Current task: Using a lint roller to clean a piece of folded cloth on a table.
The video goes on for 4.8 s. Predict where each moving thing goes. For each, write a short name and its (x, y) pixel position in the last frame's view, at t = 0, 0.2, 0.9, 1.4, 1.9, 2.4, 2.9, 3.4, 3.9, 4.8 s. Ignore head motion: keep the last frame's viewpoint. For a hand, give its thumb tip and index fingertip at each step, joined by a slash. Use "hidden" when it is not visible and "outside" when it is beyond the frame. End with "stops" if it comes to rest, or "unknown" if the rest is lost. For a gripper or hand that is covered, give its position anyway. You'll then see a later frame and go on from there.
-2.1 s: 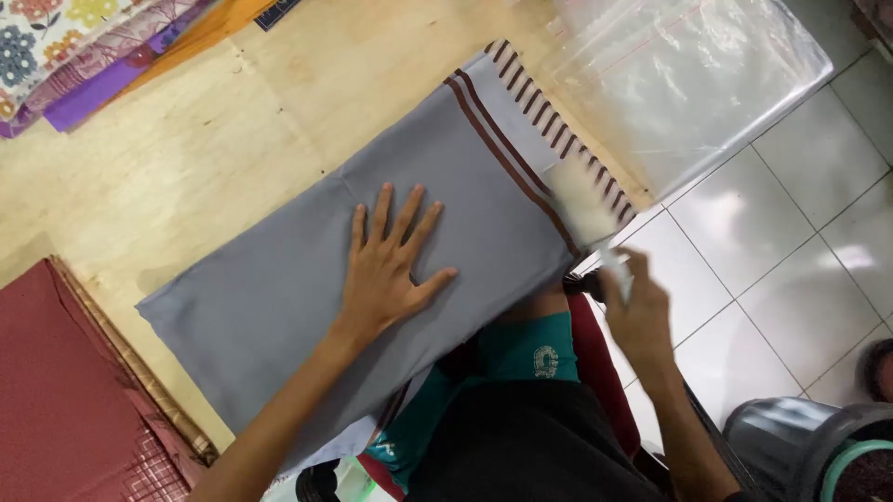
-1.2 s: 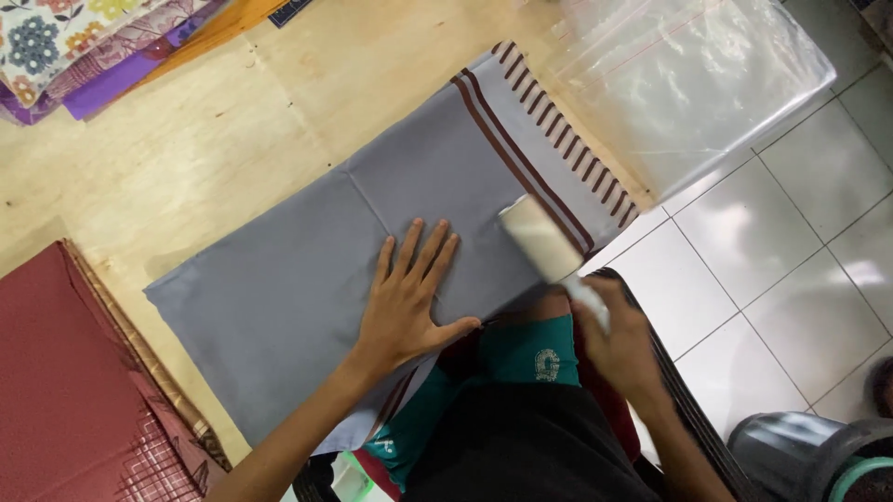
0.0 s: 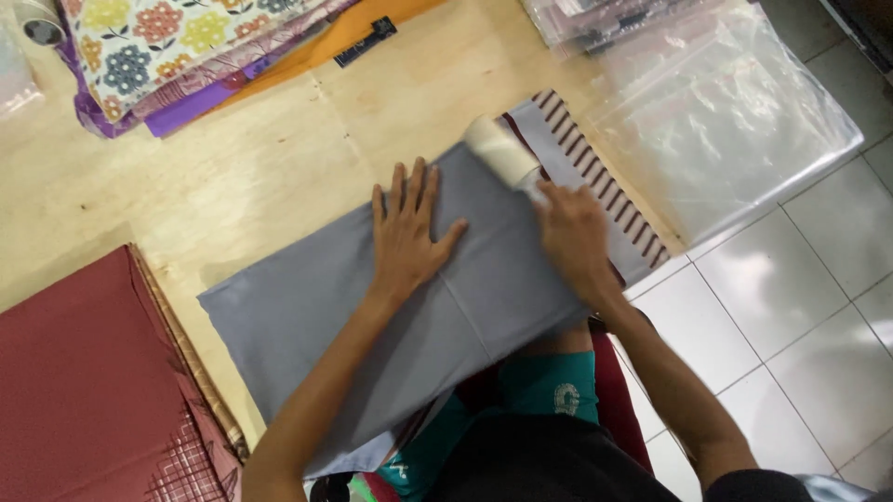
white lint roller: (508, 159) (564, 116) (514, 129) (303, 318) (338, 414) (351, 449) (281, 328) (263, 317) (256, 310) (421, 198)
left hand: (468, 225)/(436, 169) (470, 226)/(437, 170) (459, 216)/(422, 159) (242, 301)/(253, 269) (249, 298)/(253, 261) (245, 300)/(241, 263) (359, 443)/(362, 387) (363, 434)/(364, 384) (243, 334)/(246, 316) (269, 306)/(236, 278)
right hand: (539, 202)/(538, 189) (583, 164)/(586, 150) (538, 184)/(548, 158) (361, 315)/(341, 299) (395, 394)/(389, 392) (399, 418)/(389, 412) (330, 308)/(314, 302) (316, 298)/(291, 292) (318, 343)/(302, 328) (438, 252)/(439, 252)

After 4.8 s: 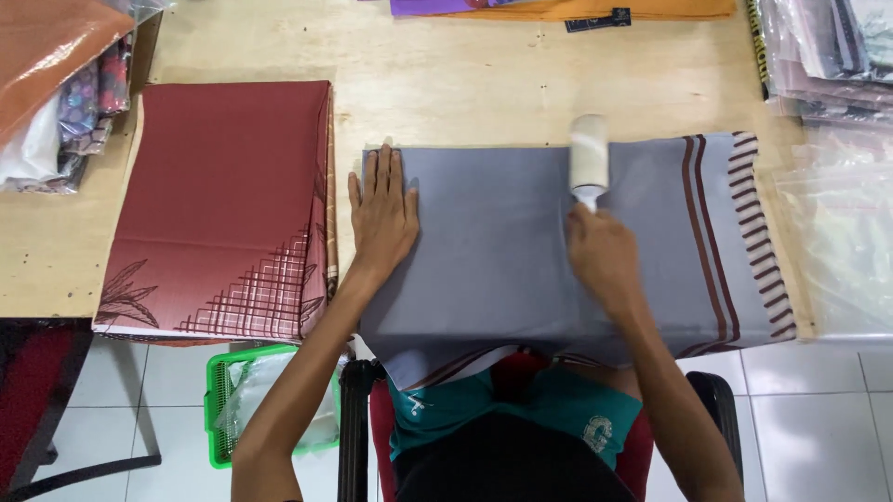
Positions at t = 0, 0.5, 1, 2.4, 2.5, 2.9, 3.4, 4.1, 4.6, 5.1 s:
white lint roller: (589, 165) (498, 204) (662, 180) (496, 302) (534, 293) (719, 301) (720, 299) (678, 288) (688, 216) (580, 188)
left hand: (413, 188)/(398, 153) (454, 196)/(442, 155) (456, 198)/(444, 154) (470, 275)/(470, 232) (468, 275)/(470, 232) (471, 278)/(469, 232) (486, 285)/(476, 234) (558, 320)/(570, 271) unknown
right hand: (576, 219)/(572, 222) (501, 269)/(498, 272) (646, 246)/(631, 242) (515, 364)/(512, 353) (548, 355)/(548, 343) (707, 364)/(711, 357) (708, 360)/(725, 349) (682, 356)/(695, 340) (688, 286)/(691, 274) (594, 243)/(599, 222)

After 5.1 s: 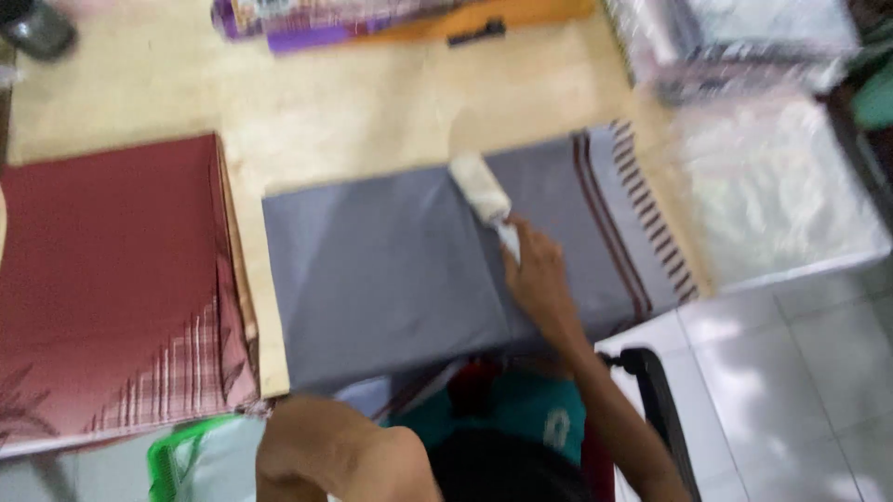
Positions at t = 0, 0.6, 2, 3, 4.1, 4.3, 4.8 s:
white lint roller: (484, 197) (614, 149) (618, 156) (519, 205) (682, 274) (573, 304) (657, 299)
right hand: (507, 246)/(508, 225) (612, 199)/(619, 181) (620, 198)/(628, 182) (540, 255)/(542, 235) (668, 336)/(689, 329) (598, 364)/(608, 343) (636, 362)/(660, 353)

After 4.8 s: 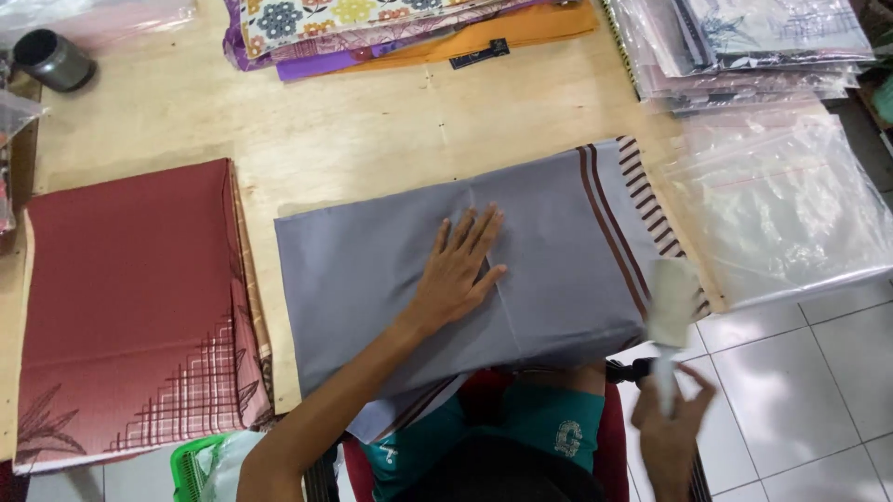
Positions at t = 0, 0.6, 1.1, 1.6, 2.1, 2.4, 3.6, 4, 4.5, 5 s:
white lint roller: (670, 317) (687, 312) (398, 372) (556, 313) (458, 349) (561, 312) (424, 379) (503, 328) (573, 320) (658, 302)
left hand: (504, 268)/(499, 217) (484, 340)/(477, 283) (340, 345)/(342, 306) (353, 333)/(342, 308) (382, 341)/(347, 295) (382, 339)/(347, 295) (329, 340)/(326, 311) (358, 337)/(347, 314) (374, 340)/(354, 306) (381, 341)/(356, 306)
right hand: (649, 380)/(674, 371) (678, 372)/(698, 367) (428, 444)/(425, 432) (550, 382)/(551, 378) (491, 416)/(477, 422) (569, 377)/(561, 379) (465, 440)/(469, 416) (529, 395)/(516, 389) (581, 395)/(574, 380) (647, 365)/(634, 356)

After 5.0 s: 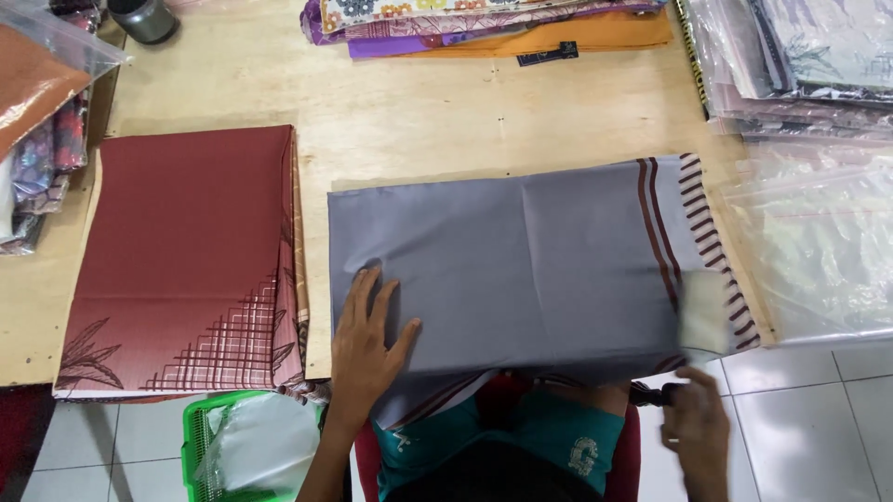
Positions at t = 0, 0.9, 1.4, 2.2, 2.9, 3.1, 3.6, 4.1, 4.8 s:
white lint roller: (702, 323) (731, 314) (613, 321) (626, 318) (676, 309) (650, 280) (367, 279) (388, 388) (514, 311)
left hand: (417, 319)/(396, 281) (417, 319)/(397, 280) (435, 418)/(435, 394) (421, 327)/(413, 279) (422, 327)/(411, 276) (379, 282)/(374, 245) (364, 218)/(374, 189) (370, 219)/(374, 191) (407, 309)/(394, 266)
right hand: (682, 386)/(668, 375) (718, 378)/(707, 373) (636, 391)/(614, 386) (646, 385)/(624, 384) (666, 378)/(663, 366) (629, 360)/(622, 359) (414, 290)/(413, 274) (448, 404)/(433, 376) (522, 380)/(508, 375)

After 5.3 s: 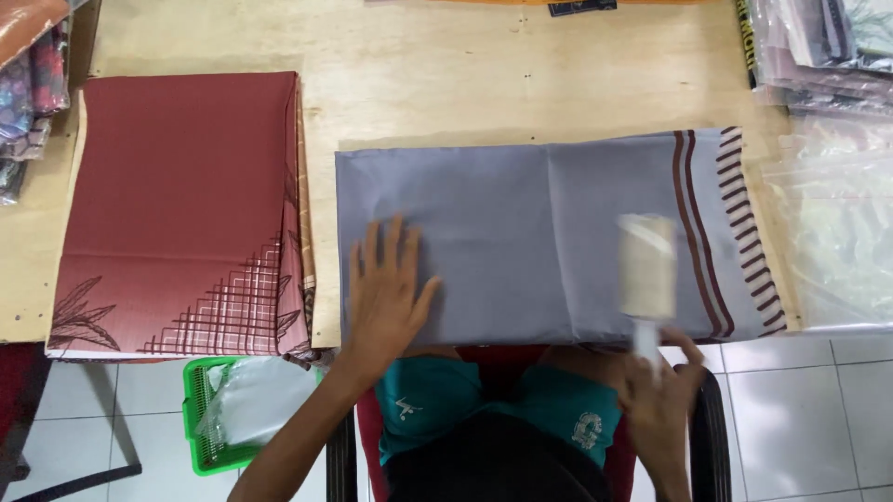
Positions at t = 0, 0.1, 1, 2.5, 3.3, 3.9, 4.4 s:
white lint roller: (647, 282) (605, 262) (565, 187) (657, 297) (740, 308) (662, 177) (786, 128)
left hand: (440, 273)/(422, 227) (458, 260)/(440, 212) (534, 205)/(525, 153) (531, 205)/(522, 147) (532, 204)/(526, 147) (544, 230)/(552, 179) (533, 210)/(533, 155)
right hand: (631, 360)/(653, 335) (608, 338)/(614, 311) (582, 244)/(580, 219) (673, 364)/(682, 336) (741, 368)/(754, 347) (673, 231)/(679, 213) (744, 189)/(774, 183)

